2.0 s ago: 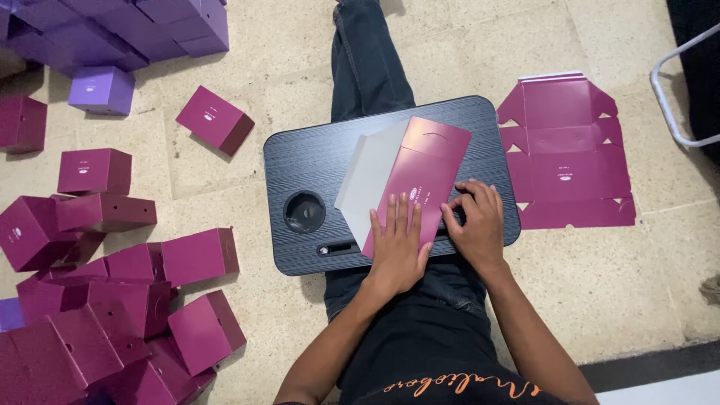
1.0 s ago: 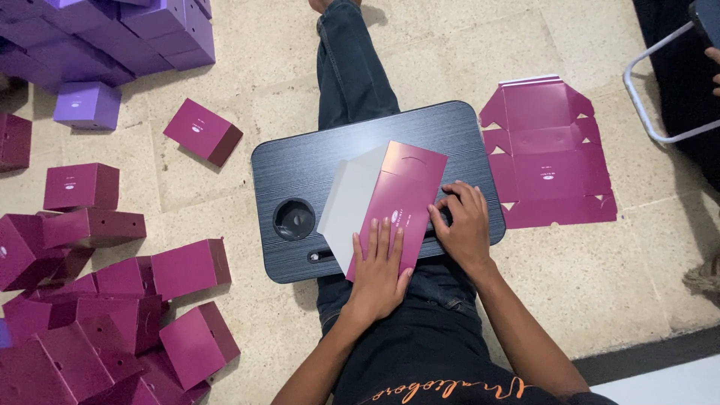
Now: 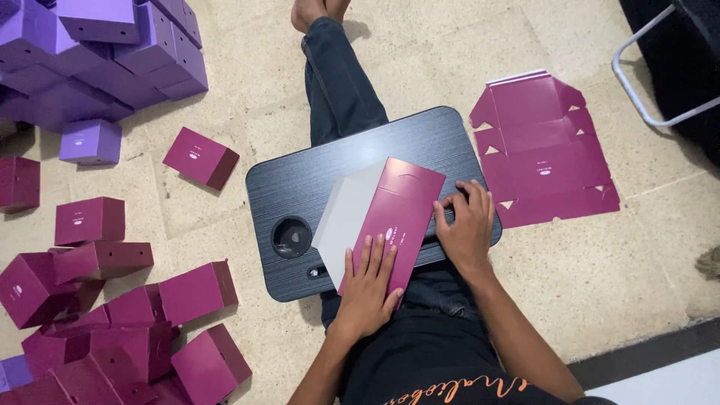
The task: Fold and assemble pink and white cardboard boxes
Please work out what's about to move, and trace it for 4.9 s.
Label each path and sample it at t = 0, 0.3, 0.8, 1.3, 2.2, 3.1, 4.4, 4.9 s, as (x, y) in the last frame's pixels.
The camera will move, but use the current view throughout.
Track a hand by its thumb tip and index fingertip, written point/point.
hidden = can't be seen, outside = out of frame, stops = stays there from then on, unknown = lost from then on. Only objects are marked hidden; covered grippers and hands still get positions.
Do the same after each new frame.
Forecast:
pink and white cardboard box blank: (378, 227) (378, 227) (384, 218) (401, 192) (401, 168) (395, 190) (387, 215) (392, 215)
left hand: (401, 288)/(394, 245) (402, 287)/(395, 244) (406, 277)/(401, 229) (414, 246)/(415, 199) (429, 224)/(417, 177) (417, 242)/(412, 200) (386, 238)/(372, 211) (407, 244)/(393, 216)
right hand: (438, 205)/(444, 208) (436, 206)/(445, 202) (430, 208)/(444, 191) (428, 210)/(443, 191) (425, 208)/(440, 192) (430, 205)/(444, 196) (430, 207)/(435, 203) (440, 204)/(436, 202)

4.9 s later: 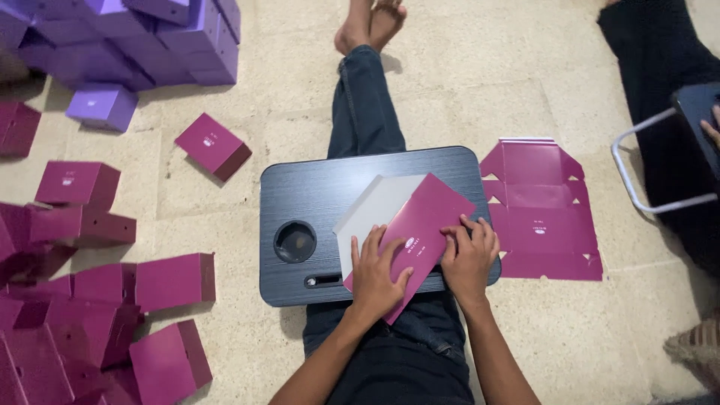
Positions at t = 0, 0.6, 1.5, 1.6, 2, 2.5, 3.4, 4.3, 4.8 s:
pink and white cardboard box blank: (404, 237) (433, 212) (418, 226) (410, 225) (393, 224) (381, 222) stops
left hand: (413, 269)/(405, 239) (410, 242)/(413, 213) (424, 260)/(416, 217) (432, 260)/(428, 227) (407, 245)/(407, 212) (401, 236)/(392, 202) (420, 252)/(402, 209) (406, 238)/(400, 208) (411, 244)/(402, 211)
right hand: (448, 237)/(445, 234) (490, 239)/(486, 234) (478, 256)/(486, 232) (484, 251)/(491, 224) (437, 272)/(446, 234) (418, 253)/(420, 244) (418, 217)/(431, 189) (411, 237)/(421, 207) (418, 196)/(426, 170)

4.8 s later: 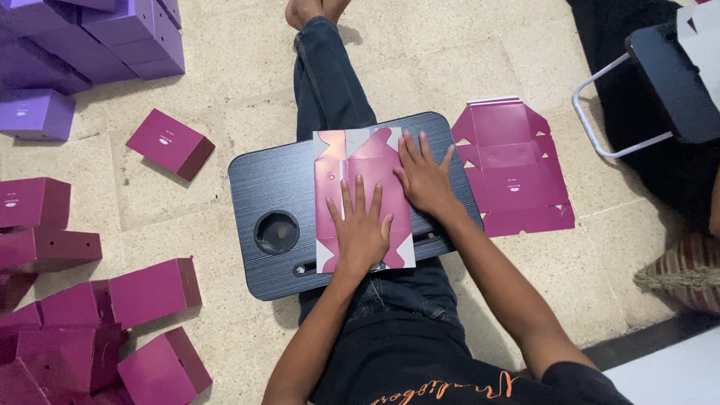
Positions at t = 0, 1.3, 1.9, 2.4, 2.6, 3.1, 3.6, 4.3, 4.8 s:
left hand: (393, 215)/(380, 185) (388, 222)/(377, 186) (340, 237)/(331, 227) (334, 252)/(335, 231) (336, 252)/(328, 222) (337, 257)/(331, 181) (337, 245)/(326, 192) (330, 223)/(329, 222) (336, 227)/(328, 186)
right hand: (393, 168)/(399, 141) (386, 185)/(387, 158) (396, 201)/(403, 200) (407, 231)/(401, 211) (406, 231)/(400, 209) (403, 234)/(403, 159) (402, 221)/(403, 183) (409, 210)/(415, 209) (406, 207)/(399, 176)

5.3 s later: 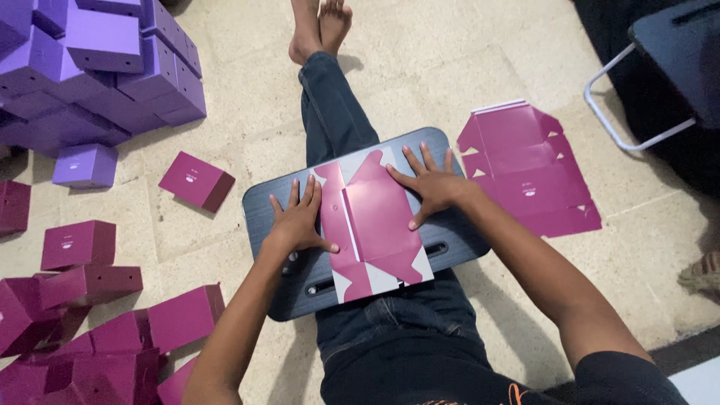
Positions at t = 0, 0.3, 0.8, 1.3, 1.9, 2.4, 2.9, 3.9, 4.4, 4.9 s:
pink and white cardboard box blank: (371, 223) (370, 216) (371, 213) (368, 215) (367, 219) (368, 217) (367, 214) (359, 199) stops
left hand: (340, 256)/(318, 186) (338, 233)/(324, 189) (330, 200)/(326, 187) (330, 209)/(317, 186) (331, 221)/(319, 202) (333, 236)/(323, 206) (348, 270)/(323, 205) (367, 256)/(331, 231) (375, 236)/(338, 205) (371, 238)/(340, 209)
right hand: (410, 235)/(389, 170) (400, 204)/(394, 181) (398, 185)/(395, 177) (398, 195)/(392, 165) (402, 219)/(396, 187) (407, 229)/(401, 195) (407, 240)/(400, 200) (386, 252)/(412, 205) (383, 238)/(404, 197) (375, 249)/(398, 193)

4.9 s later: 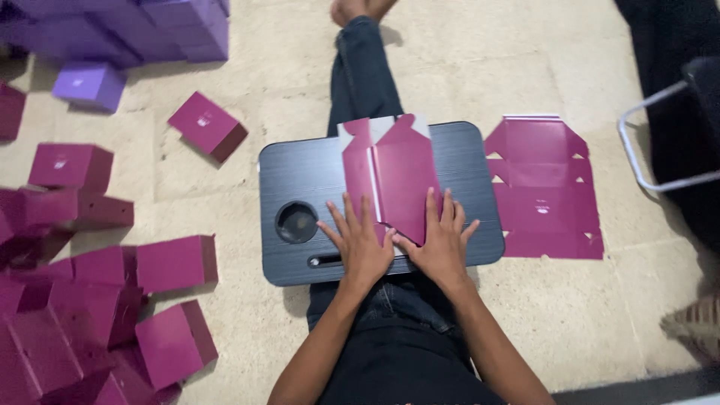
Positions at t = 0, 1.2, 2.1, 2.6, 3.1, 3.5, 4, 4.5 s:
pink and white cardboard box blank: (390, 186) (382, 193) (395, 194) (389, 194) (389, 203) (394, 204) (413, 207) (458, 265)
left hand: (391, 231)/(366, 196) (405, 241)/(389, 212) (426, 282)/(422, 238) (418, 288)/(422, 241) (356, 192)/(333, 169) (378, 198)/(368, 207) (428, 224)/(384, 187) (467, 280)/(452, 234)
right hand: (394, 243)/(429, 191) (391, 240)/(392, 215) (420, 255)/(422, 218) (421, 195)/(433, 162) (398, 283)/(411, 234) (393, 283)/(410, 234) (395, 297)/(407, 240) (413, 290)/(420, 267)

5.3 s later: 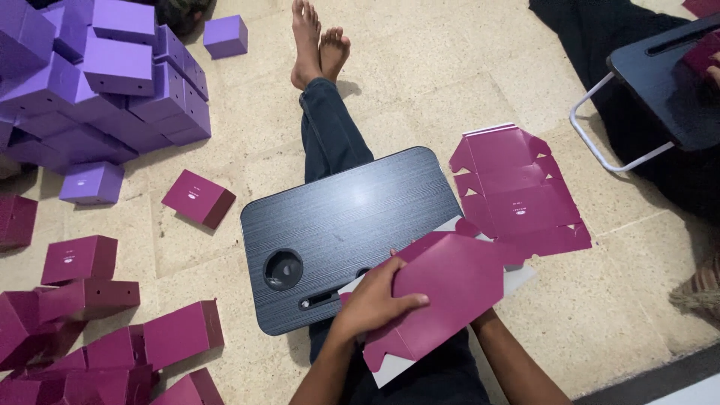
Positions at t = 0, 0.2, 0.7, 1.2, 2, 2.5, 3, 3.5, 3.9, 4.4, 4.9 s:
pink and white cardboard box blank: (436, 297) (428, 252) (344, 177) (351, 220) (344, 211) (343, 209) (357, 202) (362, 187) (361, 187) (360, 188) (357, 192)
left hand: (429, 299)/(413, 280) (395, 279)/(383, 259) (332, 253)/(345, 273) (358, 309)/(364, 309) (386, 288)/(377, 254) (404, 286)/(380, 252) (400, 278)/(383, 249) (392, 264)/(382, 235) (395, 262)/(380, 231) stops
right hand: (391, 316)/(390, 279) (394, 317)/(390, 278) (413, 308)/(396, 263) (409, 281)/(414, 243) (396, 282)/(390, 266) (400, 269)/(396, 268) (399, 269)/(400, 267) (398, 258)/(402, 251) (396, 253)/(398, 250) (391, 235)/(399, 233) (389, 218)/(399, 218)

